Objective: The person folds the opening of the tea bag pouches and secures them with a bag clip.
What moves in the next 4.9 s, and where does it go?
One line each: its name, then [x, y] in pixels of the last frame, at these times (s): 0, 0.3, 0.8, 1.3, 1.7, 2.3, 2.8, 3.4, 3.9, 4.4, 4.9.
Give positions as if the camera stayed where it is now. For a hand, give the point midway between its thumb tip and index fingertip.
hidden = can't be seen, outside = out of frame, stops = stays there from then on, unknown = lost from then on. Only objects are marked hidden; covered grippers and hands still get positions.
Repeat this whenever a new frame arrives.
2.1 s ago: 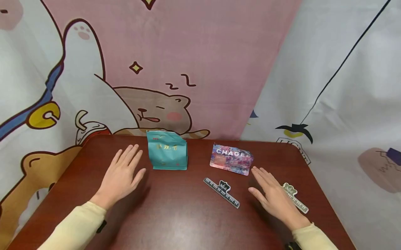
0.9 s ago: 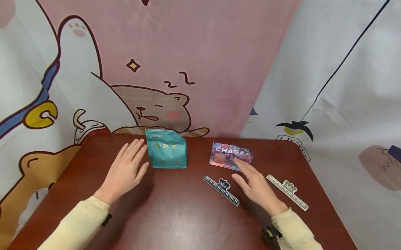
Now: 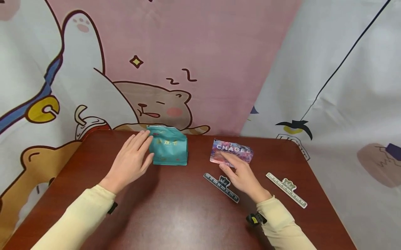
left hand: [156, 145] [154, 144] [161, 141] [164, 136] [166, 132] [172, 129] [177, 130] [177, 131] stops
right hand: [225, 159] [223, 157] [217, 153] [207, 151] [199, 149] [197, 144] [192, 141] [190, 138] [187, 138] stops

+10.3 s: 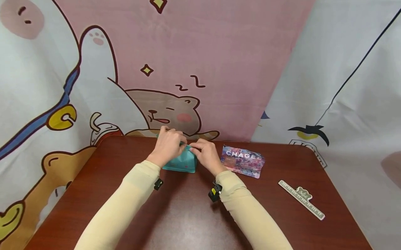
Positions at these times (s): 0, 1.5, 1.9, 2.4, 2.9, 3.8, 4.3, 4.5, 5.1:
left hand: [189, 144] [186, 146] [187, 148] [186, 144] [185, 144] [182, 143] stops

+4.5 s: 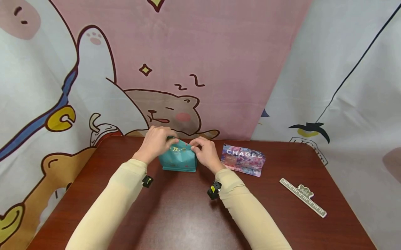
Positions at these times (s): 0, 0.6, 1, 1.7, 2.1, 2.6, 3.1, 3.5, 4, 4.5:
right hand: [194, 147] [194, 147] [196, 148] [203, 153] [210, 155] [219, 164] [230, 170] [236, 176] [240, 184] [241, 188]

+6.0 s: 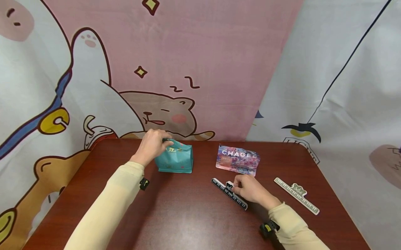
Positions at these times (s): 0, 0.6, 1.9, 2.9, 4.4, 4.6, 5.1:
black piano-key bag clip: [230, 193] [231, 192] [229, 185] [227, 176] [218, 166] [217, 165] [214, 163]
right hand: [238, 190] [237, 186] [236, 181] [235, 173] [227, 163] [226, 161] [223, 159]

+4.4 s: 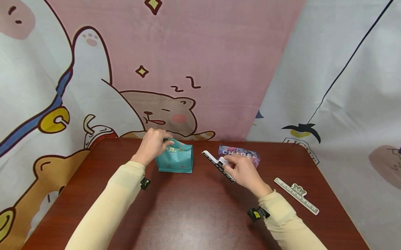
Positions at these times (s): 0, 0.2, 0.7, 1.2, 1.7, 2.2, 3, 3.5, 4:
black piano-key bag clip: [219, 166] [218, 165] [215, 162] [211, 160] [208, 157] [205, 155] [203, 153] [202, 152] [199, 151]
right hand: [228, 163] [227, 161] [224, 159] [218, 156] [216, 153] [212, 151] [210, 150] [208, 149] [206, 148]

